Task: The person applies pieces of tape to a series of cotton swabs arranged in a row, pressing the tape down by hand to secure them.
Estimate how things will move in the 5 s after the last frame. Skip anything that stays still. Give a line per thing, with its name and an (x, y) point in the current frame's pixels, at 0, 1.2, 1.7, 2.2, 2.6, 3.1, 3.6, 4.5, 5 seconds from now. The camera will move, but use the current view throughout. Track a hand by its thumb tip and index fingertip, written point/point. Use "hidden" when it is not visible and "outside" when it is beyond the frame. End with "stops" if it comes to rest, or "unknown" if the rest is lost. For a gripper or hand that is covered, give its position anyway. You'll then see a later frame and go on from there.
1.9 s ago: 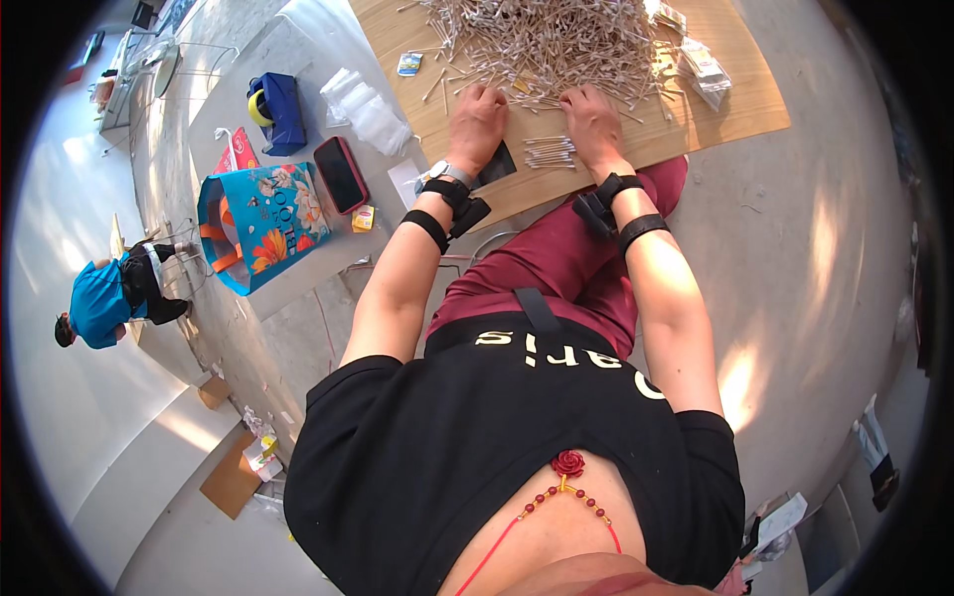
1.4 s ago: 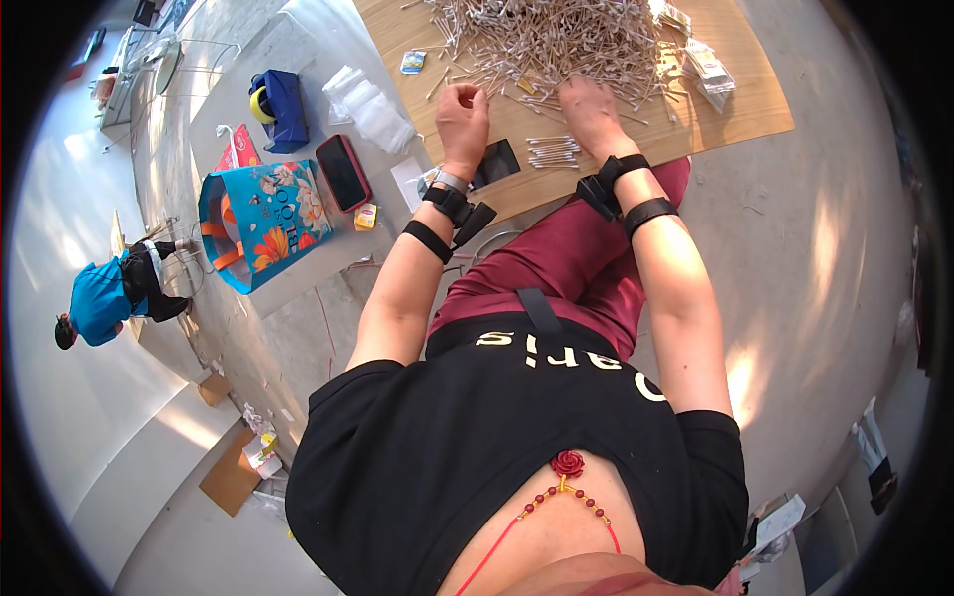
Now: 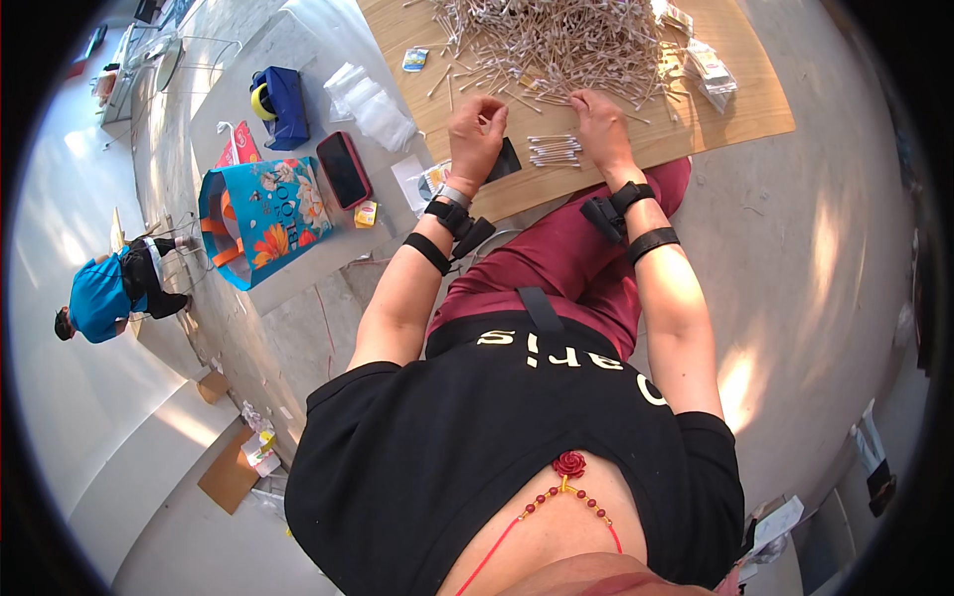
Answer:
left hand: (506, 111)/(502, 109) (524, 95)/(522, 91) (537, 127)/(532, 120) (565, 167)/(553, 120) (568, 176)/(555, 123) (564, 168)/(552, 123) (554, 167)/(507, 118) (546, 163)/(511, 118) (543, 164)/(516, 118)
right hand: (573, 98)/(572, 94) (572, 127)/(573, 124) (586, 133)/(582, 124) (585, 144)/(583, 129) (574, 143)/(573, 125) (580, 140)/(583, 121) (564, 155)/(589, 120) unknown

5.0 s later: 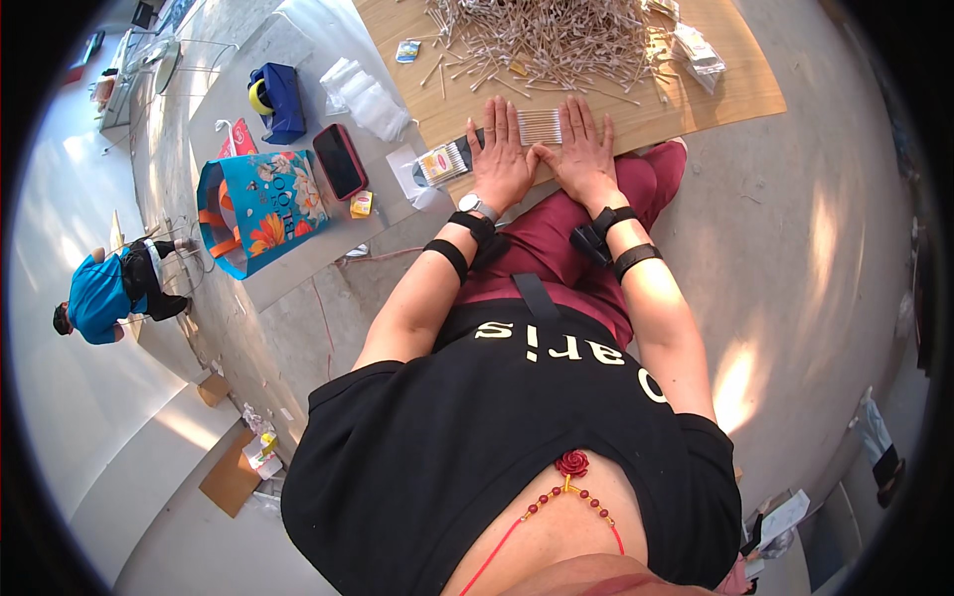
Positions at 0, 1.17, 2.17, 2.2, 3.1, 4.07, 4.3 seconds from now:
row of cotton swabs: (540, 127) (533, 125) (534, 127) (535, 127) hidden (487, 145) (478, 149)
left hand: (536, 149)/(508, 105) (541, 147)/(524, 104) (541, 145)/(529, 106) (541, 145)/(529, 106) (457, 165)/(416, 137) (483, 170)/(446, 141) (478, 171)/(444, 142)

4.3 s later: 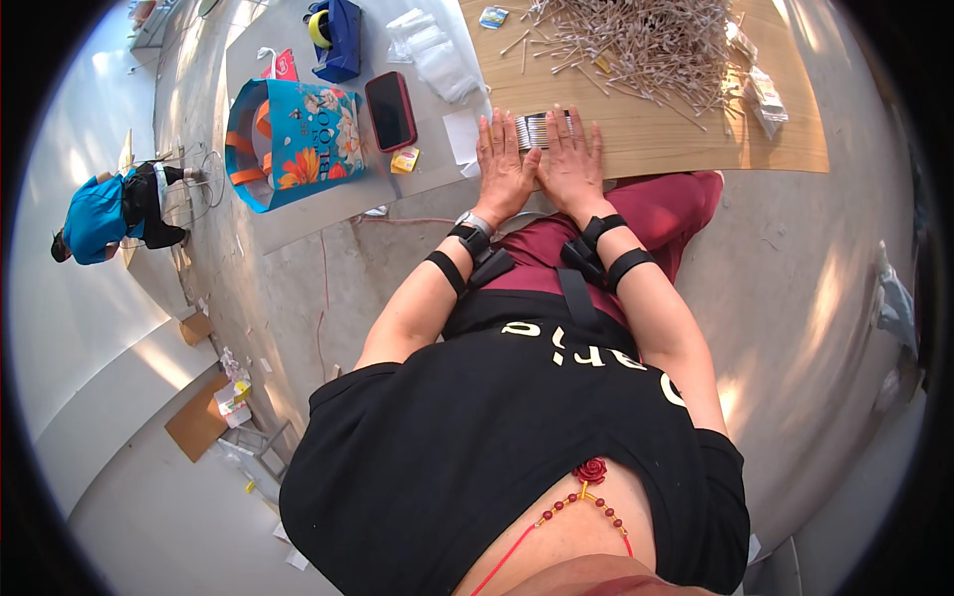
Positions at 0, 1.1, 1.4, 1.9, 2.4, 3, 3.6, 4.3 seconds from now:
row of cotton swabs: (540, 131) (524, 131) (521, 132) (525, 132) (522, 132) (518, 133) stops
left hand: (538, 152)/(508, 115) (533, 152)/(510, 115) (530, 151)/(510, 115) (529, 150)/(509, 116) (535, 152)/(510, 115) (526, 148)/(487, 114) stops
right hand: (534, 159)/(549, 114) (523, 158)/(531, 113) (516, 159)/(518, 113) (530, 157)/(550, 106) (524, 159)/(535, 111) stops

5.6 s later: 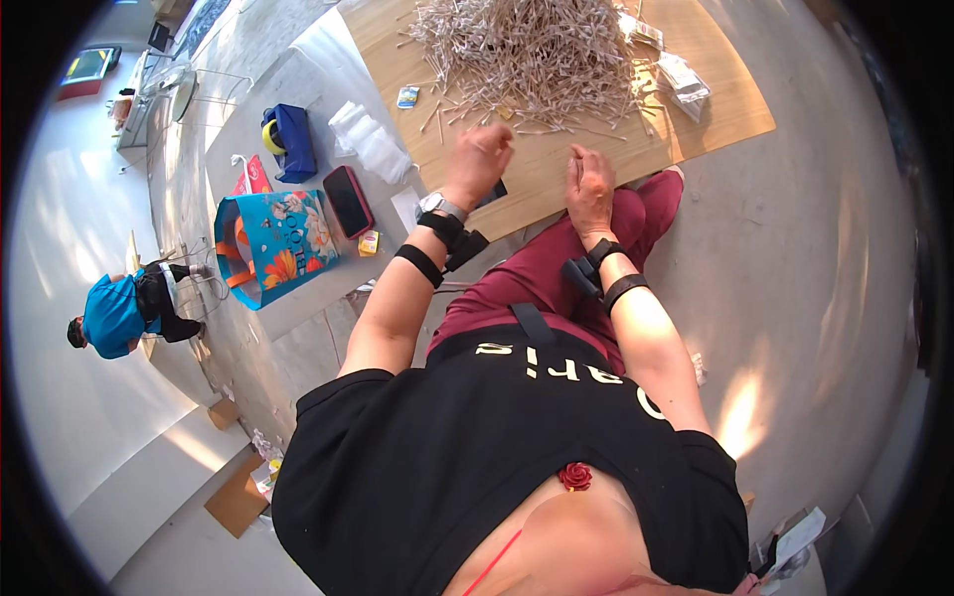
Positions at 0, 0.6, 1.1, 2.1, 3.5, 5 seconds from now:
left hand: (511, 149)/(508, 142) (531, 119)/(531, 114) (529, 172)/(526, 167) (506, 120)/(504, 115) (458, 99)/(456, 96) (512, 152)/(512, 145)
right hand: (570, 162)/(569, 151) (559, 169)/(559, 157) (549, 177)/(552, 172) (552, 170)/(557, 165) (554, 120)/(557, 113) (551, 147)/(551, 141)

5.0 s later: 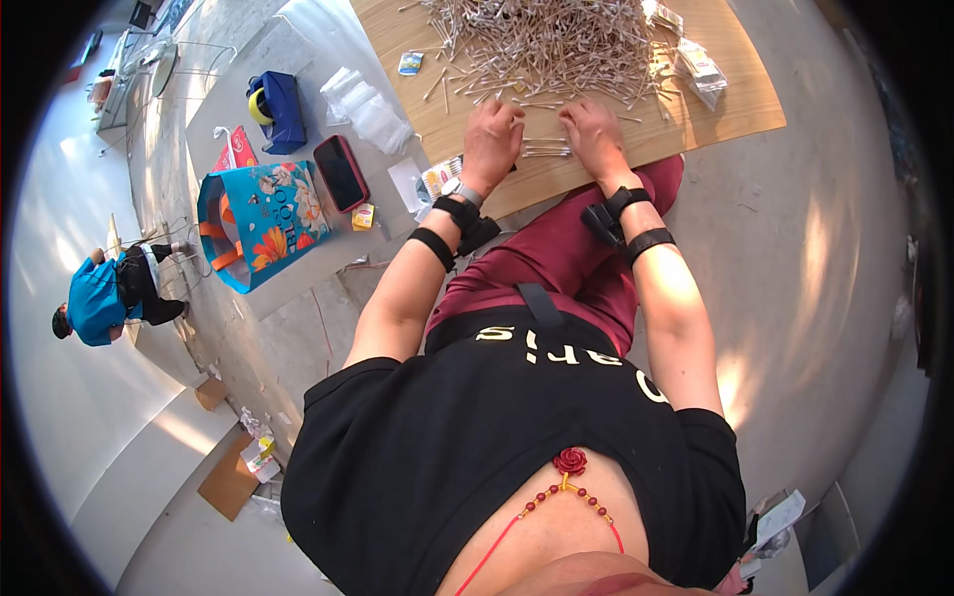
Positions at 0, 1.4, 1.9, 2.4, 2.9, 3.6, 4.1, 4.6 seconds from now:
left hand: (520, 125)/(521, 117) (525, 109)/(523, 106) (527, 134)/(529, 131) (528, 143)/(529, 138) (532, 146)/(530, 138) (531, 147)/(531, 139) (519, 161)/(515, 151) (523, 165)/(517, 156)
right hand: (560, 122)/(561, 115) (559, 134)/(558, 129) (573, 140)/(570, 135) (573, 144)/(573, 138) (571, 159)/(573, 150) (567, 159)/(569, 145) (567, 163)/(573, 153) (568, 162)/(572, 155)

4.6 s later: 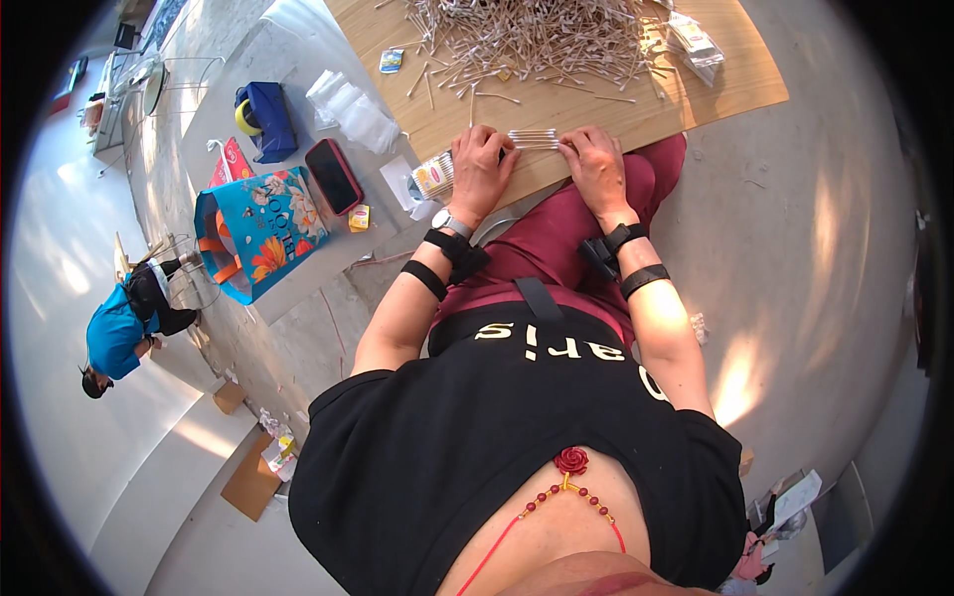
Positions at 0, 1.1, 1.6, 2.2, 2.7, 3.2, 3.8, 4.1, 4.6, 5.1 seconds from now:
left hand: (516, 155)/(509, 146) (531, 156)/(529, 132) (548, 31)/(561, 12) (507, 19)/(507, 11) (514, 52)/(524, 44) (505, 106)/(502, 98) (528, 94)/(517, 92) (511, 97)/(503, 95) (490, 102)/(487, 91) (505, 121)/(507, 115)
right hand: (562, 149)/(565, 141) (563, 144)/(569, 132) (566, 137)/(572, 127) (566, 137)/(571, 126) (567, 135)/(570, 126) (570, 133)/(573, 124) (570, 95)/(578, 93) (576, 93)/(583, 91) (573, 101)/(578, 98) (537, 125)/(540, 119)

